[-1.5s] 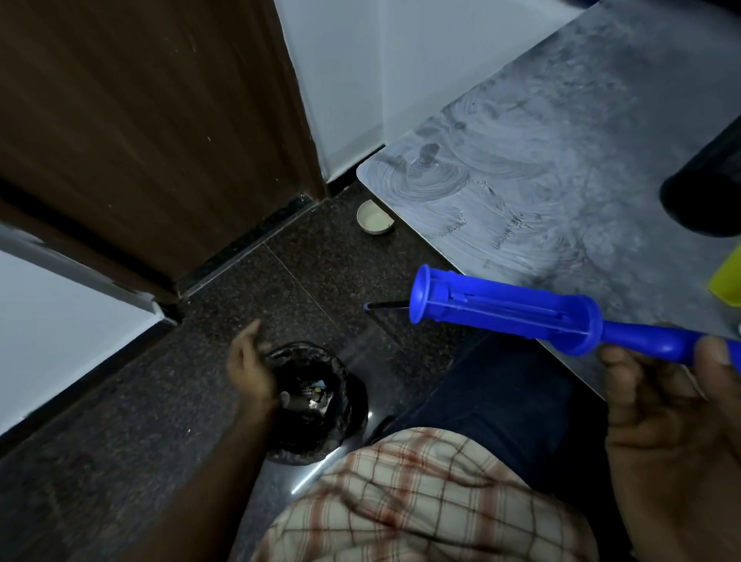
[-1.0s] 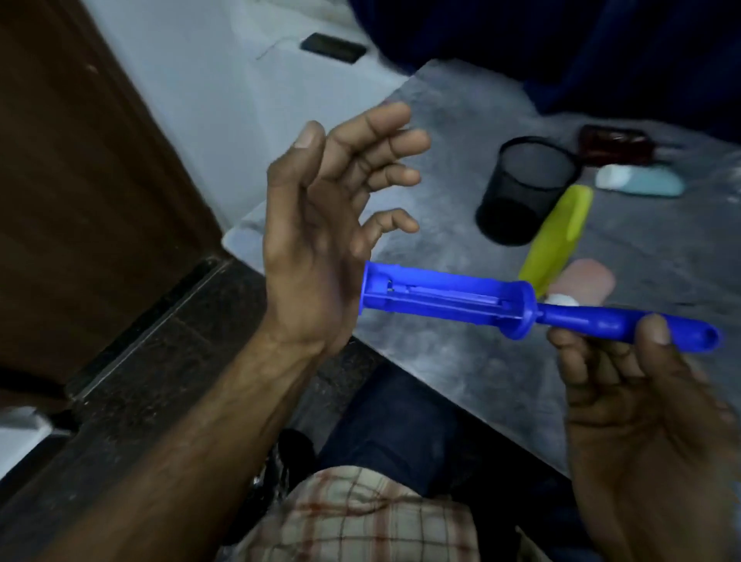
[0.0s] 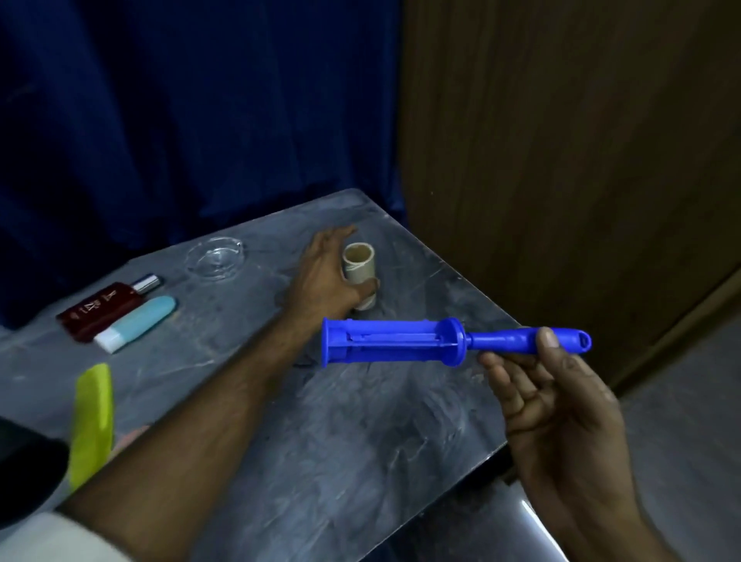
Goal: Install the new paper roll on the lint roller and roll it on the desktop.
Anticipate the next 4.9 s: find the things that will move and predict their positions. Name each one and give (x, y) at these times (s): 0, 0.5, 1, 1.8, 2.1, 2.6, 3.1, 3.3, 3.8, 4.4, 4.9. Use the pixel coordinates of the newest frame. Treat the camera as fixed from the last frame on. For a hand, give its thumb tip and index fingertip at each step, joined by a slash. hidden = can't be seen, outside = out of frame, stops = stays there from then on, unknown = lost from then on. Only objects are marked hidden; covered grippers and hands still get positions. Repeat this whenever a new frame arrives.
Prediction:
blue lint roller handle: (456, 342) (444, 309) (373, 322) (289, 345) (314, 349) (277, 339) (262, 340) (269, 338) (275, 337) (374, 295) (423, 285)
white-striped paper roll: (360, 275) (243, 304) (225, 343) (239, 349) (283, 362) (249, 326) (251, 319) (264, 310) (272, 306) (373, 267) (424, 258)
left hand: (372, 285)/(353, 233) (222, 296)/(214, 291) (166, 359)/(151, 323) (164, 370)/(164, 356) (229, 433)/(201, 423) (238, 460)/(232, 431) (291, 411)/(248, 364) (291, 404)/(243, 357) (272, 370)/(234, 337) (278, 362)/(235, 332) (283, 362)/(238, 332)
right hand: (545, 340)/(524, 340) (517, 306)/(507, 309) (438, 308)/(423, 307) (338, 331)/(332, 327) (351, 331)/(343, 330) (315, 340)/(321, 338) (286, 355)/(295, 347) (280, 359)/(294, 344) (276, 359)/(285, 325) (372, 312)/(383, 284) (417, 301)/(433, 280)

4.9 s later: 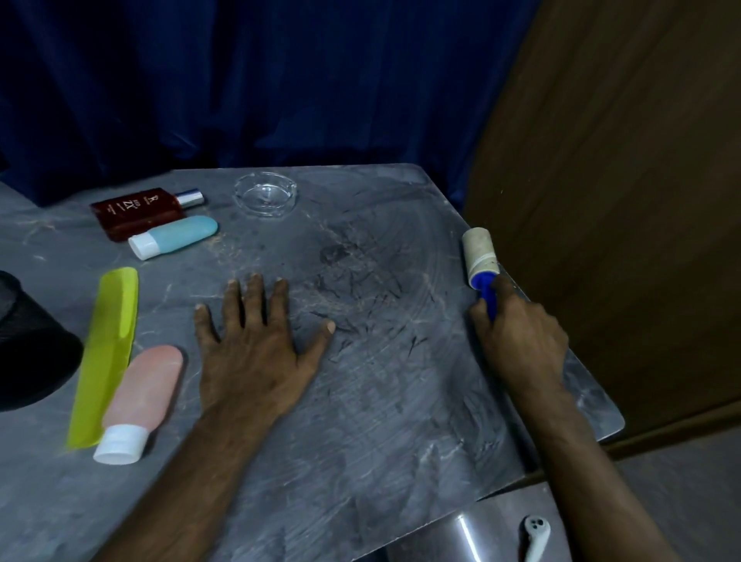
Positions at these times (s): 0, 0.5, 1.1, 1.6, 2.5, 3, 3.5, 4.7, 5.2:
blue lint roller handle: (486, 283) (399, 275) (321, 284) (373, 274) (493, 273) (406, 269) (328, 282) (463, 271) (484, 273)
white-striped paper roll: (480, 256) (390, 247) (305, 256) (360, 246) (486, 249) (394, 243) (310, 255) (455, 246) (478, 248)
left hand: (328, 321)/(280, 276) (335, 327)/(288, 277) (311, 312)/(270, 272) (329, 324)/(278, 275) stops
right hand: (478, 297)/(497, 280) (396, 295)/(409, 268) (317, 307)/(333, 277) (370, 292)/(385, 268) (489, 292)/(505, 279) (404, 289)/(415, 267) (334, 307)/(339, 279) (458, 288)/(472, 277) (481, 290)/(496, 280)

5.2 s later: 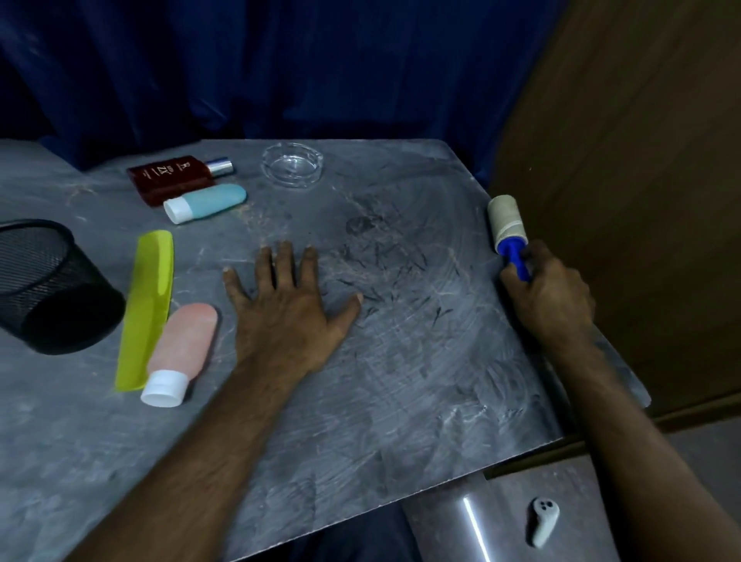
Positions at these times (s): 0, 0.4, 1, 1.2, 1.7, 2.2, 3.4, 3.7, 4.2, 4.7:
blue lint roller handle: (512, 248) (444, 240) (348, 250) (346, 250) (436, 239) (508, 245) (342, 244) (386, 237) (493, 241) (438, 234)
white-striped paper roll: (506, 222) (434, 213) (332, 222) (329, 222) (427, 212) (503, 218) (327, 216) (373, 210) (487, 214) (430, 209)
right hand: (508, 265)/(523, 256) (441, 259)/(453, 248) (353, 275)/(361, 250) (351, 275)/(360, 252) (432, 255)/(446, 244) (499, 259)/(518, 253) (343, 268)/(354, 243) (386, 255)/(399, 237) (483, 258)/(503, 245) (433, 253)/(449, 239)

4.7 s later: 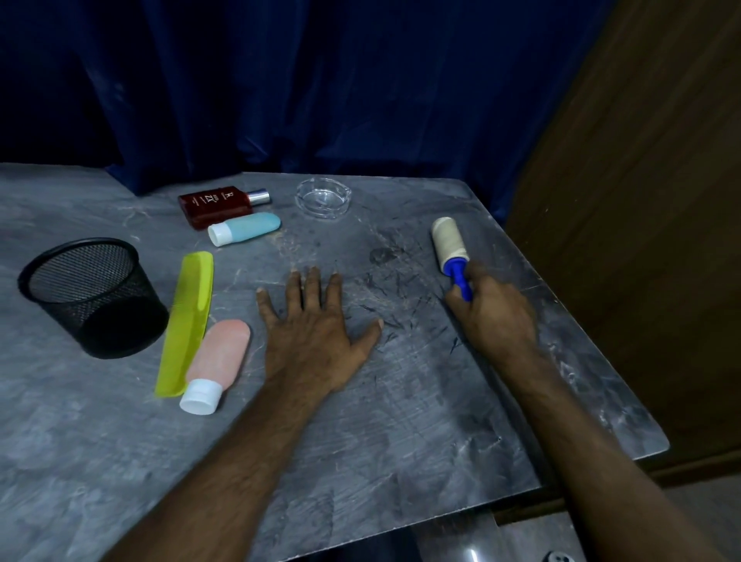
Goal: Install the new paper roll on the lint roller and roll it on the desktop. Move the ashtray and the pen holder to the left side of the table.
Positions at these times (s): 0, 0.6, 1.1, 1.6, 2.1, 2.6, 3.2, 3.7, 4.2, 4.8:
blue lint roller handle: (456, 268) (394, 268) stops
white-striped paper roll: (449, 243) (382, 242) stops
clear glass ashtray: (323, 198) (323, 198) (323, 198) (323, 198) (333, 192) (173, 29) outside (8, 249) (19, 249) (19, 249)
black mesh pen holder: (95, 297) (95, 297) (95, 297) (95, 297) (95, 297) (95, 297) (95, 297) (95, 297) (95, 297) (34, 290)
left hand: (379, 318)/(335, 269) (378, 318)/(333, 270) (356, 263)/(318, 234) (315, 182)/(326, 196) (312, 174)/(335, 182) (81, 21)/(111, 13) outside outside outside (71, 325)/(11, 264)
right hand: (452, 285)/(467, 272) (395, 288)/(407, 275) (400, 253)/(432, 264) (354, 174)/(359, 177) (355, 190)/(358, 190) (221, 43)/(221, 28) (43, 201)/(33, 200) (63, 243)/(57, 247) (64, 212)/(60, 217) (96, 291)/(72, 265)

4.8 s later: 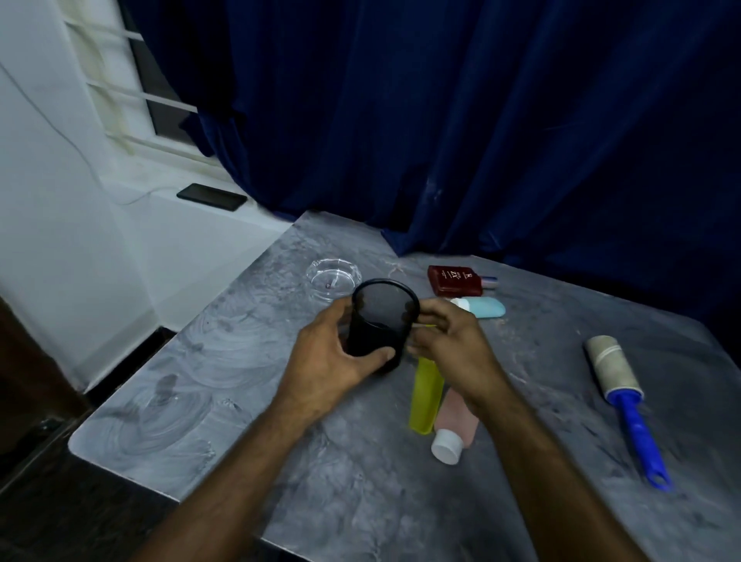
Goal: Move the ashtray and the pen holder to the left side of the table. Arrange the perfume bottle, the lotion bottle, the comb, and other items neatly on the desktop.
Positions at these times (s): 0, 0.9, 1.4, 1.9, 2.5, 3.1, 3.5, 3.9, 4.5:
black mesh pen holder: (380, 323) (311, 315) (316, 309) stops
red perfume bottle: (455, 280) (455, 280) (455, 280) (466, 282) (467, 263) (442, 290) (407, 276) stops
yellow-green comb: (427, 385) (427, 385) (458, 405) (508, 420) (505, 416) (504, 425) stops
pink lotion bottle: (456, 423) (456, 423) (479, 441) (520, 467) stops
left hand: (394, 356)/(367, 300) (328, 344)/(289, 295) (459, 359)/(466, 327) (466, 299)/(473, 270) (470, 288)/(459, 240) (461, 308)/(430, 261) (408, 303)/(383, 255) (404, 304)/(386, 256) (415, 307)/(386, 260)
right hand: (412, 338)/(402, 313) (356, 333)/(349, 305) (479, 381)/(457, 362) (535, 412)/(517, 381) (530, 401)/(518, 372) (442, 291)/(449, 284) (406, 279)/(409, 266) stops

